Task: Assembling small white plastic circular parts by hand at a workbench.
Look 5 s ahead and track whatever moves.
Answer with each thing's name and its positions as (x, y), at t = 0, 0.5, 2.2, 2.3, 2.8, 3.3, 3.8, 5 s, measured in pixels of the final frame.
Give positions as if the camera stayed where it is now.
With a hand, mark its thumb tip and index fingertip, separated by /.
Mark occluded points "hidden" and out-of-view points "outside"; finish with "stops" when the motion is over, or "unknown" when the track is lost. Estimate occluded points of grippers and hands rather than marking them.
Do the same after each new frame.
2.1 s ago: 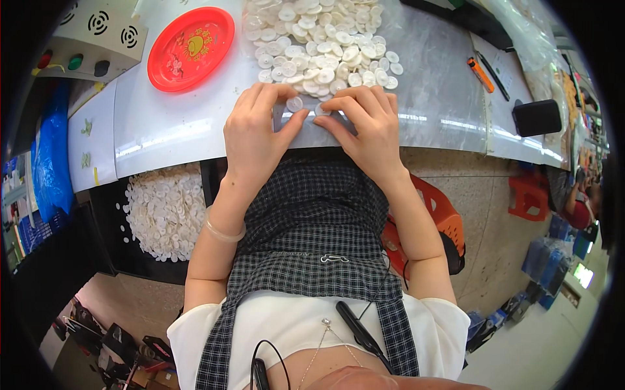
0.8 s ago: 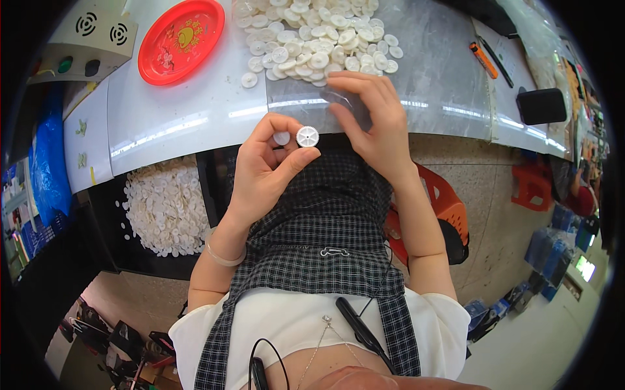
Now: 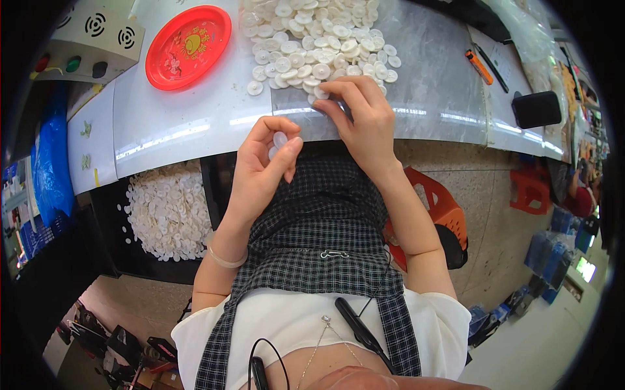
white plastic gear: (320, 93) (304, 126) hidden hidden hidden hidden hidden hidden
white plastic gear: hidden hidden (304, 105) (306, 107) (313, 122) (294, 139) hidden hidden
white plastic gear: hidden hidden hidden hidden (326, 99) (324, 105) (328, 134) hidden
left hand: (297, 143)/(297, 131) (312, 141)/(303, 115) (298, 146)/(293, 119) (297, 147)/(293, 119) (304, 146)/(301, 121) (297, 151)/(303, 129) (313, 155)/(305, 129) (318, 161)/(306, 131)
right hand: (320, 101)/(327, 87) (321, 118)/(321, 109) (314, 116)/(309, 102) (315, 118)/(310, 104) (323, 130)/(324, 122) (326, 124)/(325, 112) (332, 138)/(336, 126) (334, 141)/(337, 122)

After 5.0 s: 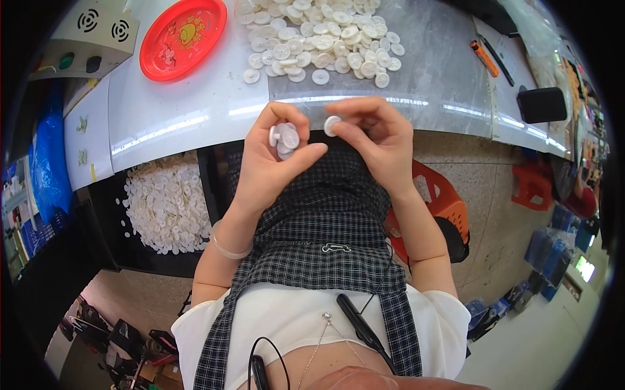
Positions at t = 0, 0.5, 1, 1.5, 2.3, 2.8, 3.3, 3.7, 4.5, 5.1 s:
handful of white plastic gears: (284, 139) (282, 141) (293, 141) (287, 141) (281, 139) (265, 142) (287, 141) stops
white plastic gear: (333, 126) (299, 131) hidden hidden hidden hidden hidden hidden hidden hidden
white plastic gear: (320, 77) (320, 77) (321, 134) (307, 131) hidden hidden hidden hidden hidden hidden
white plastic gear: hidden hidden hidden hidden (309, 138) (292, 140) hidden hidden hidden hidden
white plastic gear: hidden hidden hidden hidden (315, 81) (326, 118) (324, 134) (313, 138) hidden hidden
white plastic gear: hidden hidden hidden hidden hidden hidden hidden hidden (339, 106) (338, 121)
left hand: (319, 151)/(305, 120) (313, 146)/(308, 120) (325, 149)/(313, 121) (315, 147)/(309, 128) (309, 149)/(318, 128) (296, 155)/(294, 124) (318, 156)/(310, 122) (322, 154)/(317, 126) (305, 150)/(301, 121) (322, 147)/(315, 121)
right hand: (335, 130)/(339, 111) (325, 114)/(323, 94) (329, 130)/(338, 114) (359, 93)/(363, 82) (332, 134)/(345, 100) (334, 137)/(328, 121) (335, 130)/(343, 102) (351, 96)/(351, 83) (345, 132)/(341, 121) (344, 127)/(341, 112)

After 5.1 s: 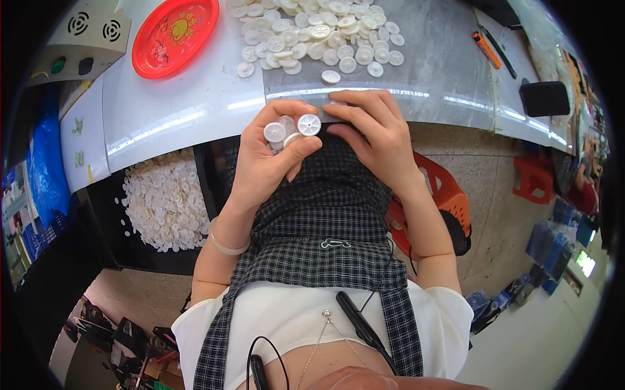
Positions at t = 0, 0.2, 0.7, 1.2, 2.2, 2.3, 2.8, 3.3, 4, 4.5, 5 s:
handful of white plastic gears: (280, 135) (282, 133) (287, 135) (278, 133) (243, 96) (168, 59) (81, 166) hidden hidden hidden hidden
white plastic gear: (335, 114) (335, 119) (321, 127) (304, 121) hidden hidden hidden hidden hidden hidden hidden
white plastic gear: (331, 76) (331, 76) (331, 76) (336, 95) (338, 75) (338, 75) (338, 74) (290, 126) (235, 138) (254, 127) (264, 144)
white plastic gear: hidden hidden hidden hidden hidden hidden hidden hidden hidden (276, 115) (285, 139)
left hand: (318, 141)/(311, 114) (318, 138)/(309, 107) (329, 146)/(318, 120) (313, 137)/(302, 112) (220, 79)/(255, 77) (160, 46)/(185, 37) (69, 164)/(78, 141) (201, 159)/(198, 137) (213, 147)/(239, 114) (256, 130)/(262, 110) (266, 134)/(282, 125)
right hand: (341, 120)/(339, 105) (343, 128)/(337, 115) (336, 109)/(338, 84) (336, 112)/(336, 103) (345, 83)/(344, 71) (346, 84)/(344, 74) (346, 83)/(345, 75) (301, 133)/(307, 127) (273, 95)/(259, 82) (298, 94)/(288, 88) (298, 130)/(302, 102)

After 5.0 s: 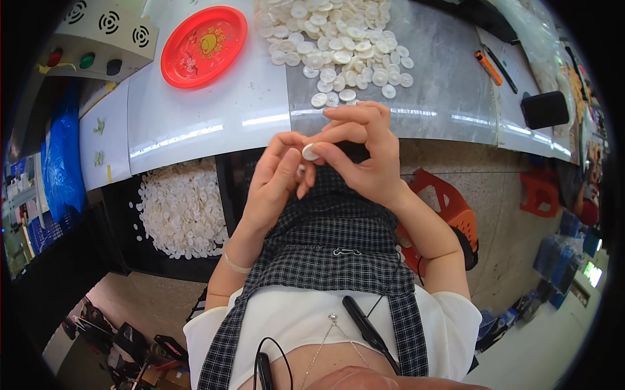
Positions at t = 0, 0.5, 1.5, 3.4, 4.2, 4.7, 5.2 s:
white plastic gear: (290, 156) (300, 173) hidden hidden hidden hidden hidden
white plastic gear: hidden (335, 119) (335, 155) hidden hidden hidden hidden
handful of white plastic gears: hidden hidden (315, 171) (296, 158) (312, 173) (319, 173) (325, 176)
white plastic gear: hidden hidden hidden hidden (355, 135) (344, 164) (346, 167)
left hand: (291, 148)/(305, 140) (283, 138)/(322, 135) (313, 146)/(332, 147) (307, 155)/(320, 149) (345, 186)/(339, 168) (344, 183)/(341, 173) (336, 170)/(354, 160)
right hand: (321, 145)/(326, 120) (344, 143)/(342, 130) (341, 142)/(350, 124) (332, 133)/(334, 125) (352, 149)/(365, 123) (347, 179)/(355, 135) (348, 185)/(366, 118)

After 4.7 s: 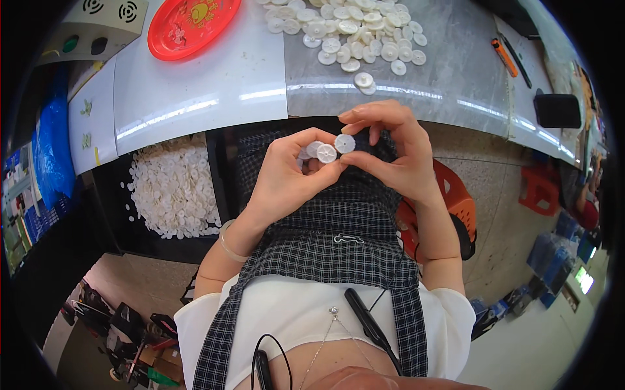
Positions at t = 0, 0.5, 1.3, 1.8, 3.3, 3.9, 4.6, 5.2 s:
handful of white plastic gears: (316, 152) (323, 155) (319, 159) (318, 159) (316, 164) (236, 108) (317, 160) (326, 139)
white plastic gear: (363, 80) (363, 80) (363, 93) (343, 132) (336, 134) outside stops
white plastic gear: (368, 89) (368, 89) (368, 89) (368, 89) (369, 108) (358, 112) (335, 130) hidden
white plastic gear: hidden hidden hidden hidden hidden hidden (385, 74) (347, 139)
left hand: (343, 164)/(341, 153) (336, 150)/(356, 140) (316, 124)/(323, 145) (321, 120)/(349, 119) (312, 121)/(355, 128) (235, 59)/(257, 51) (312, 113)/(355, 130) (336, 138)/(354, 125)
right hand: (347, 160)/(359, 112) (349, 167)/(373, 93) (364, 109)/(369, 99) (346, 143)/(371, 100) (376, 110)/(377, 104) (366, 112)/(367, 108) (388, 82)/(393, 70) (346, 148)/(353, 119)

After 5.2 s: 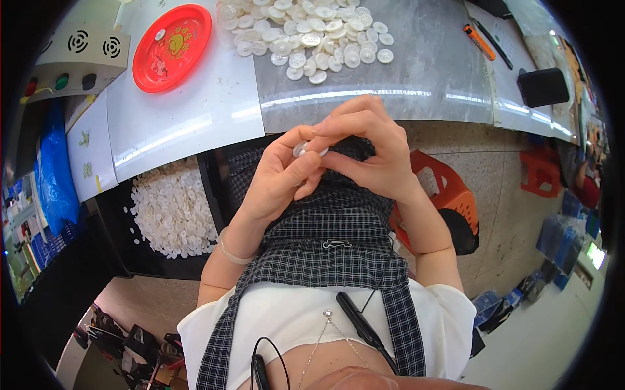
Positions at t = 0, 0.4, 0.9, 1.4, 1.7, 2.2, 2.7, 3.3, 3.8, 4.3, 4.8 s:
handful of white plastic gears: (301, 151) (284, 152) (283, 153) (289, 155) (293, 151) (279, 143) (278, 157) (291, 172) (283, 166) (295, 172) (295, 173)
white plastic gear: (320, 149) (306, 145) (304, 144) (311, 145) hidden hidden hidden hidden hidden hidden hidden
white plastic gear: hidden (311, 77) (304, 80) (332, 99) (314, 136) (301, 135) hidden hidden hidden hidden hidden
white plastic gear: hidden hidden hidden hidden hidden hidden hidden (308, 135) (290, 134) hidden hidden
white plastic gear: hidden hidden hidden hidden hidden hidden (297, 85) (297, 85) (313, 104) (327, 124) (312, 139)
left hand: (309, 149)/(328, 134) (321, 160)/(309, 134) (316, 159)/(312, 134) (324, 161)/(319, 135) (323, 158)/(311, 129) (308, 150)/(301, 125) (258, 129)/(272, 141) (285, 129)/(326, 137) (268, 124)/(309, 132) (293, 128)/(316, 142) (288, 128)/(332, 141)
right hand: (322, 157)/(322, 130) (315, 94)/(322, 84) (304, 89)/(311, 75) (336, 105)/(340, 95) (325, 132)/(327, 121) (311, 90)/(298, 75) (324, 93)/(331, 78) (307, 155)/(325, 68) (304, 115)/(291, 96) (329, 121)/(329, 95) (346, 88)/(343, 71)

